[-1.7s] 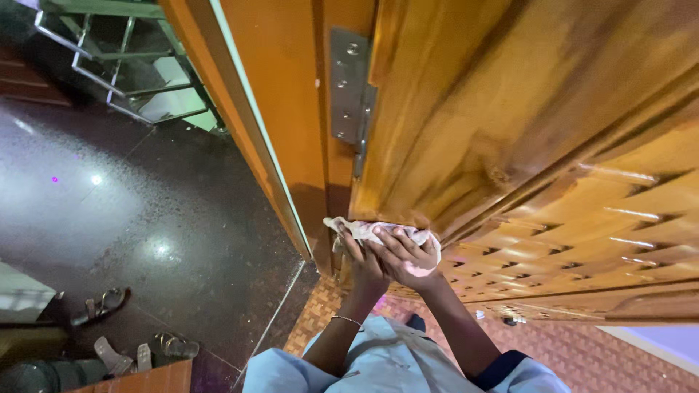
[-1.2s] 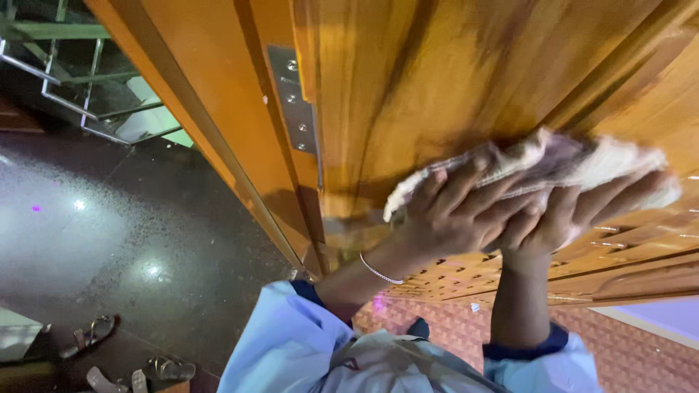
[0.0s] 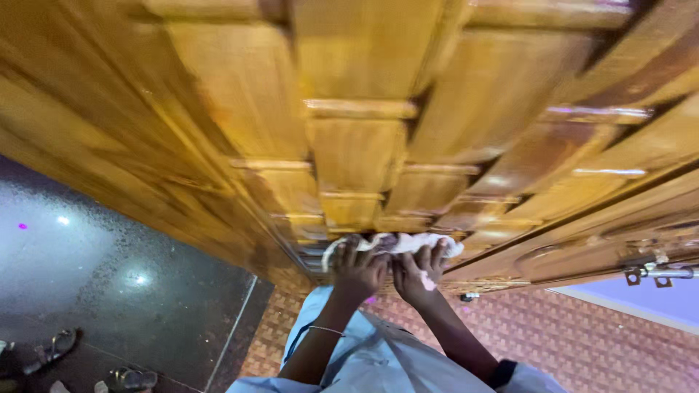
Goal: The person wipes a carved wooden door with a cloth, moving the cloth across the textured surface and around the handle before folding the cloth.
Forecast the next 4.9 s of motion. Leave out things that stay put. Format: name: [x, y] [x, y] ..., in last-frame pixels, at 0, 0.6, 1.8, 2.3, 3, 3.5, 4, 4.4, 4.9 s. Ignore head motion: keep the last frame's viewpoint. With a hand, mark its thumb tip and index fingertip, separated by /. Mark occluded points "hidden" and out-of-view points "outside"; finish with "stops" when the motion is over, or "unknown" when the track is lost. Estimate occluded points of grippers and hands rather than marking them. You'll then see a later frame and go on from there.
white and pink cloth: [393, 245] [573, 225] [591, 257] outside outside [676, 255] outside outside outside
left hand: [386, 262]/[383, 253] [573, 247]/[587, 220] [586, 276]/[595, 260] outside outside [673, 282]/[672, 267] outside outside outside
right hand: [394, 261]/[401, 244] [567, 248]/[603, 225] [586, 265]/[606, 247] outside outside [662, 264]/[686, 247] outside outside outside

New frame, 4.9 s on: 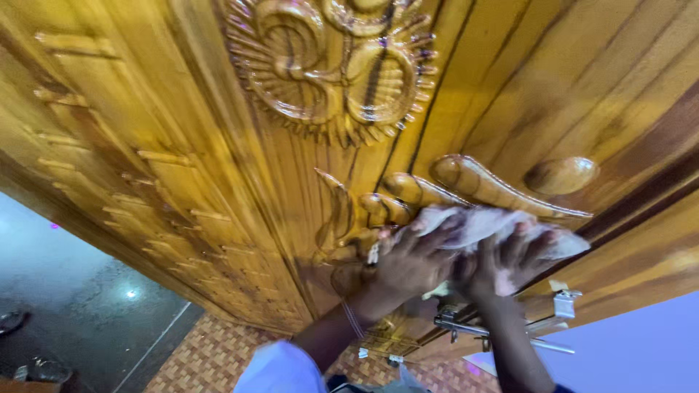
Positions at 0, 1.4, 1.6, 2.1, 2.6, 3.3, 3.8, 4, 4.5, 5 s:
white and pink cloth: [481, 230] [313, 312] [319, 363] outside outside [334, 297] [358, 318] [366, 333] [354, 299] [391, 336]
left hand: [453, 253]/[461, 229] [303, 321]/[280, 285] [324, 360]/[327, 332] outside outside [316, 301]/[307, 289] [353, 328]/[351, 318] [360, 340]/[362, 333] [345, 313]/[343, 301] [376, 338]/[381, 332]
right hand: [465, 249]/[486, 218] [327, 322]/[305, 308] [337, 355]/[322, 336] outside outside/[336, 391] [356, 296]/[360, 298] [356, 325]/[359, 319] [362, 340]/[369, 332] [351, 313]/[354, 304] [383, 329]/[391, 323]

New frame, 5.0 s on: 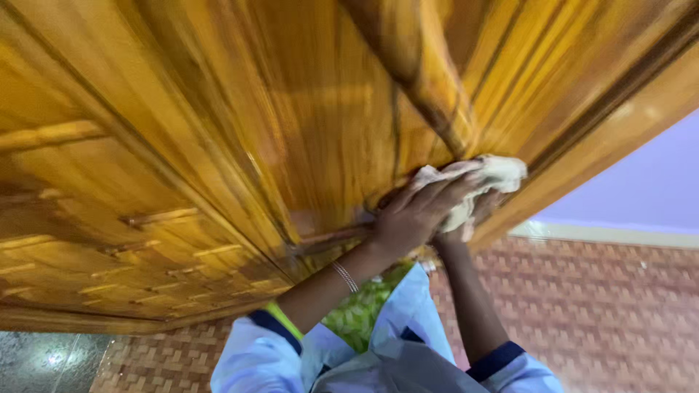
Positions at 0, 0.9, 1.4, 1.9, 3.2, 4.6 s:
white and pink cloth: [472, 181] [554, 183] [649, 114] [382, 168] [302, 232] [107, 202]
left hand: [449, 195]/[463, 168] [537, 212]/[567, 194] [627, 163]/[659, 132] [382, 208]/[385, 181] [304, 246]/[285, 235] [135, 227]/[23, 232]
right hand: [435, 191]/[450, 170] [497, 188]/[522, 172] [528, 149]/[565, 124] [378, 209]/[391, 170] [325, 245]/[315, 227] [158, 201]/[111, 171]

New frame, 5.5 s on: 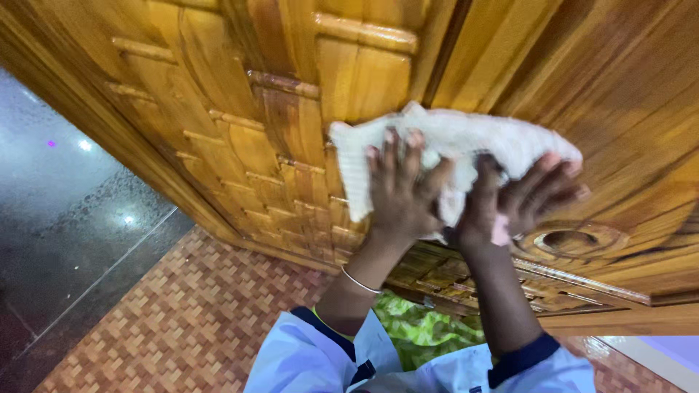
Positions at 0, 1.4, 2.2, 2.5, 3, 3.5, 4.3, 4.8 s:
white and pink cloth: [450, 153] [496, 281] [410, 283] [405, 242] [418, 266] [525, 291] [615, 312] [405, 224]
left hand: [454, 207]/[441, 157] [482, 294]/[483, 284] [390, 304]/[391, 292] [411, 257]/[409, 238] [423, 283]/[420, 265] [507, 301]/[517, 291] [606, 319]/[624, 309] [403, 235]/[385, 217]
right hand: [459, 187]/[485, 157] [502, 274]/[512, 267] [418, 292]/[410, 279] [427, 255]/[426, 243] [431, 277]/[432, 270] [546, 277]/[572, 270] [579, 292]/[598, 284] [411, 239]/[409, 228]

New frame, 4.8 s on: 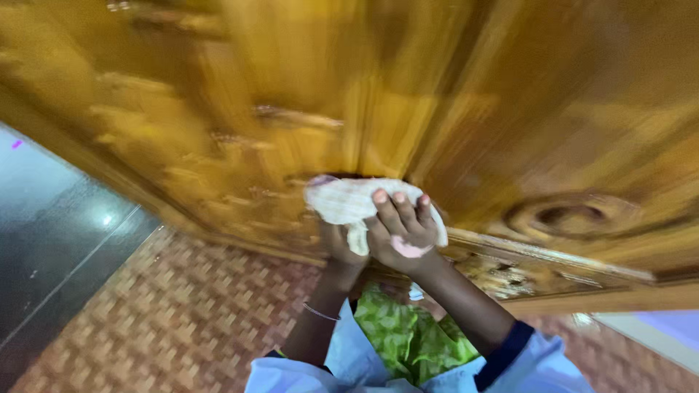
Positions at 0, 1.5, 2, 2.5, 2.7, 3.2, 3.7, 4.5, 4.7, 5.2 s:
white and pink cloth: [366, 205] [293, 233] [116, 301] hidden hidden hidden hidden hidden hidden hidden
left hand: [365, 218]/[343, 198] [302, 277]/[279, 255] [103, 352]/[31, 289] unknown
right hand: [373, 222]/[371, 209] [274, 259]/[264, 246] [191, 286]/[141, 268] unknown

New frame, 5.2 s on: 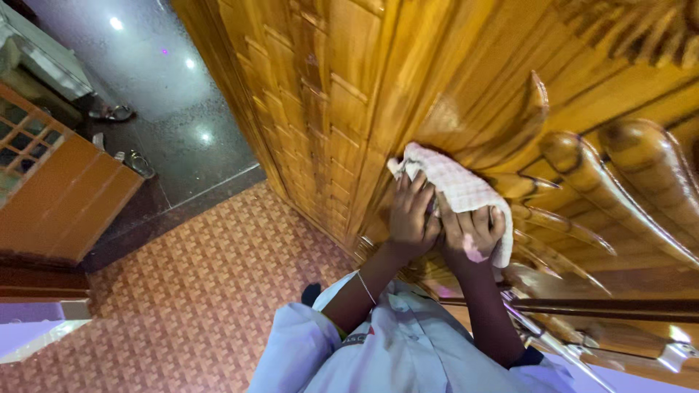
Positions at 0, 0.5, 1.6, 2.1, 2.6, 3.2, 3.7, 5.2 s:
white and pink cloth: [457, 191] [497, 69] [381, 112] [364, 127] [330, 40] [284, 35] [259, 50] outside
left hand: [435, 211]/[432, 185] [468, 90]/[480, 50] [368, 121]/[369, 108] [362, 145]/[360, 132] [313, 54]/[317, 27] [270, 41]/[272, 22] [251, 62]/[252, 49] outside
right hand: [444, 211]/[443, 191] [474, 103]/[502, 66] [373, 128]/[376, 113] [348, 123]/[343, 106] [321, 67]/[325, 38] [282, 59]/[284, 38] [246, 54]/[250, 41] [203, 8]/outside

